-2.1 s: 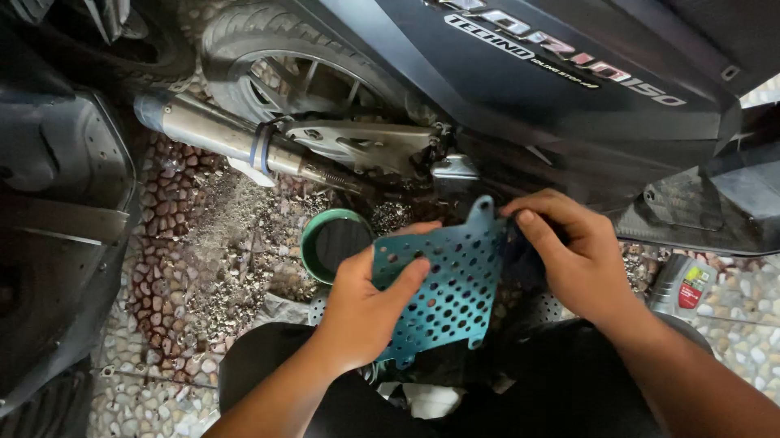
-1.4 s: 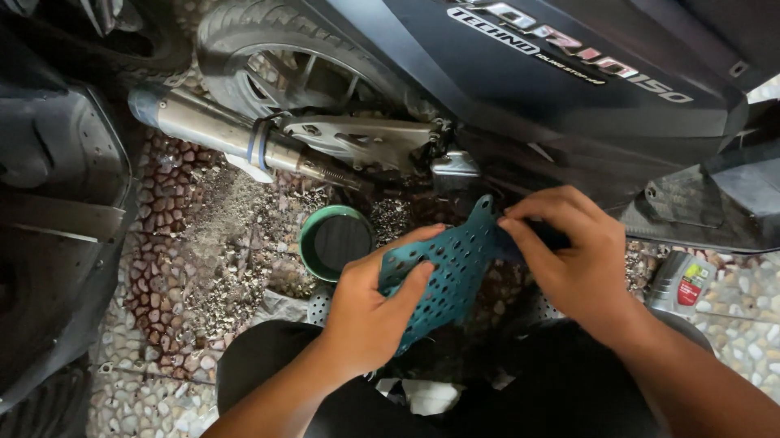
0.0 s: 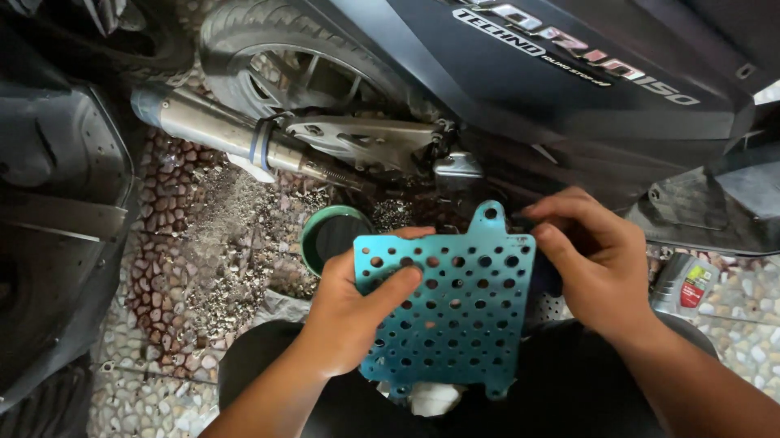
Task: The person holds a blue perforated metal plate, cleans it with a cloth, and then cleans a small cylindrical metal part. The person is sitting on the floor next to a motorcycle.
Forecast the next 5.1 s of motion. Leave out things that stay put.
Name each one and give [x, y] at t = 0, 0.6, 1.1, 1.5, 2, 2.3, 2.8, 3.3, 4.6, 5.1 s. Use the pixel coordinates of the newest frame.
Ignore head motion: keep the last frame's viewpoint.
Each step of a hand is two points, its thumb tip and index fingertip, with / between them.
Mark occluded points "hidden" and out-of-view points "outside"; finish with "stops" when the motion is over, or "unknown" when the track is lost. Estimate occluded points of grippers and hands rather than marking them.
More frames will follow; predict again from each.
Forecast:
blue perforated metal plate: [446, 309] [443, 309] [443, 299] [444, 309] [446, 301] [443, 304] [459, 247] [440, 262] [427, 266] [448, 280]
dark blue cloth: [545, 268] [533, 270] [526, 273] [527, 275] [523, 282] [543, 262] [548, 259] [490, 289] [474, 250] [486, 274]
left hand: [415, 274]/[428, 236] [427, 278]/[440, 246] [425, 279]/[439, 246] [429, 283]/[444, 249] [433, 278]/[447, 247] [417, 269]/[428, 236] [409, 240]/[357, 178] [483, 319]/[404, 196] [457, 307]/[402, 199] [479, 343]/[420, 212]
right hand: [541, 229]/[532, 216] [535, 235]/[527, 227] [515, 246]/[517, 228] [533, 236]/[521, 235] [518, 238]/[509, 240] [560, 201]/[528, 218] [518, 247]/[513, 252] [489, 286]/[472, 279] [485, 291]/[467, 267] [489, 304]/[472, 296]

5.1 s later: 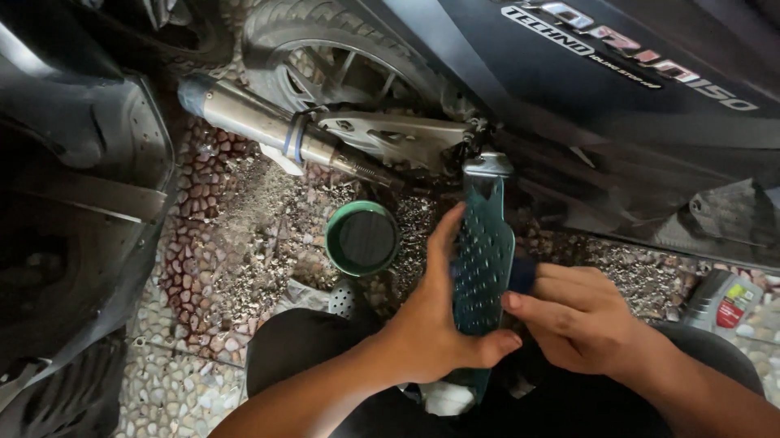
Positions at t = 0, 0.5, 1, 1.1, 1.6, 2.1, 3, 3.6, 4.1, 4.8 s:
blue perforated metal plate: [483, 277] [501, 293] [514, 300] [514, 303] [523, 319] [516, 309] [443, 269] [511, 267] [523, 241] [467, 230]
dark blue cloth: [522, 275] [554, 255] [551, 247] [547, 248] [548, 250] [543, 260] [571, 276] [608, 278] [616, 265] [550, 291]
left hand: [511, 343]/[458, 208] [526, 378]/[469, 223] [524, 403]/[478, 236] [524, 406]/[482, 233] [544, 419]/[493, 241] [511, 387]/[502, 242] [350, 233]/[520, 228] [444, 260]/[468, 242] [440, 247]/[460, 225] [389, 215]/[396, 200]
right hand: [521, 305]/[508, 294] [553, 299]/[546, 293] [558, 288]/[554, 279] [557, 288]/[553, 279] [574, 278]/[582, 248] [562, 264]/[558, 236] [580, 252]/[570, 223] [617, 215]/[602, 224] [637, 195]/[614, 213] [539, 259]/[539, 278]

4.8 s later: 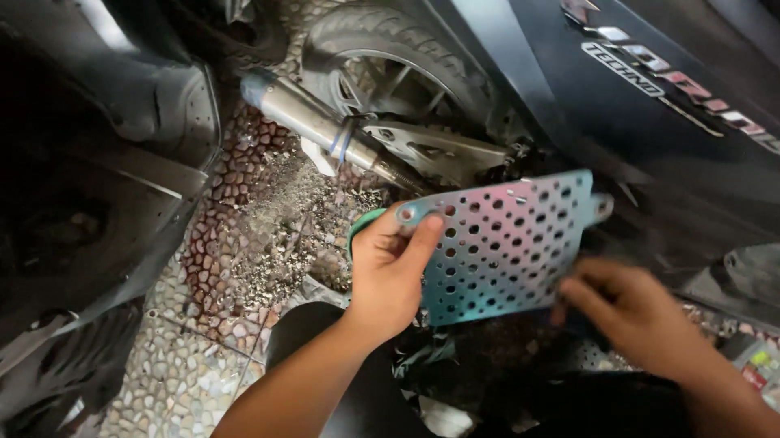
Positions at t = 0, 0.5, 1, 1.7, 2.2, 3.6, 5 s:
blue perforated metal plate: [502, 249] [514, 248] [518, 245] [526, 233] [603, 235] [619, 257] [578, 220]
dark blue cloth: [573, 321] [579, 312] [564, 312] [565, 306] [596, 279] hidden hidden
left hand: [435, 222]/[443, 210] [410, 212]/[445, 212] [403, 221]/[438, 209] [404, 218]/[411, 205] [462, 265]/[457, 252] [496, 304]/[490, 296] [435, 236]/[425, 221]
right hand: [566, 288]/[563, 307] [559, 285]/[569, 306] [564, 277]/[573, 298] [583, 266]/[591, 284] [638, 226]/[641, 219] [656, 230]/[678, 215] [673, 251]/[666, 265]

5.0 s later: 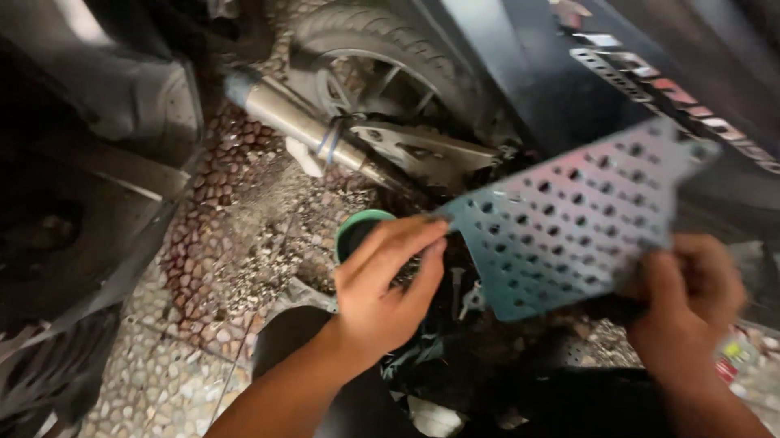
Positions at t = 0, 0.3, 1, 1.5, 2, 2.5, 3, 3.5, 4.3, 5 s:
blue perforated metal plate: [570, 225] [607, 228] [712, 242] [618, 247] [538, 274] [484, 265] [443, 287] [449, 288] [488, 305] [488, 305]
dark blue cloth: hidden [624, 302] [586, 284] [614, 311] [569, 329] [494, 310] [540, 318] stops
small dark-handled brush: hidden hidden [455, 290] [455, 290] [455, 290] [455, 290] [455, 290] [456, 292] [458, 294] [469, 273]
left hand: [434, 240]/[425, 225] [433, 237]/[447, 223] [424, 224]/[427, 211] [424, 223]/[425, 208] [434, 223]/[431, 210] [405, 206]/[398, 194] [411, 215]/[406, 196] [441, 235]/[437, 213] [453, 226]/[446, 211] [465, 236]/[469, 213]
right hand: [658, 255]/[651, 269] [631, 252]/[627, 239] [644, 267]/[617, 251] [618, 250]/[598, 259] [533, 266]/[529, 272] [494, 321]/[491, 310] [462, 310]/[462, 266] [471, 282]/[471, 276] [466, 309]/[467, 300] [463, 276]/[462, 269]

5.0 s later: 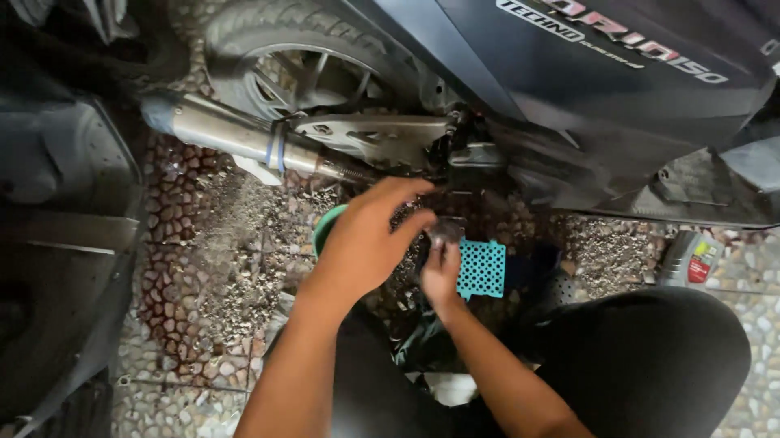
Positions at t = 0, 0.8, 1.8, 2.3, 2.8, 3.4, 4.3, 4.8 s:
small dark-handled brush: [441, 237] [424, 219] [461, 196] [457, 183] [472, 194] [474, 199] [514, 194] [460, 200]
left hand: [420, 208]/[418, 183] [432, 208]/[446, 188] [410, 186]/[417, 149] [410, 185]/[415, 151] [409, 182]/[414, 149] [413, 183]/[419, 153] stops
right hand: [436, 242]/[433, 234] [428, 228]/[425, 216] [455, 203]/[455, 203] [459, 197]/[456, 198] [470, 194]/[473, 194] [464, 203]/[469, 198] [508, 214]/[520, 210] [449, 215]/[459, 200]

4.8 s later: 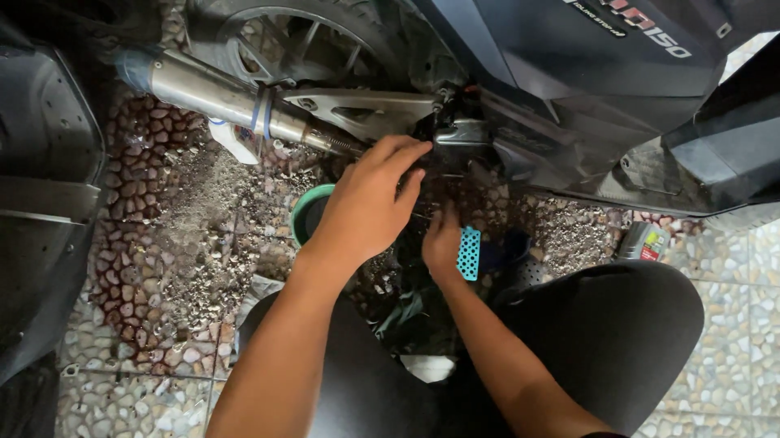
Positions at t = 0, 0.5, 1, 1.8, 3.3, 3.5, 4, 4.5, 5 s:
small dark-handled brush: [446, 197] [441, 207] [442, 213] [477, 186] [436, 175] [440, 203] [441, 199] [449, 185] [455, 195]
right hand: [434, 212]/[444, 197] [436, 219]/[440, 210] [443, 219]/[441, 214] [476, 196]/[478, 193] [441, 194]/[439, 200] [441, 210]/[441, 218] [445, 208]/[439, 221] [450, 206]/[445, 226] [454, 204]/[445, 213]

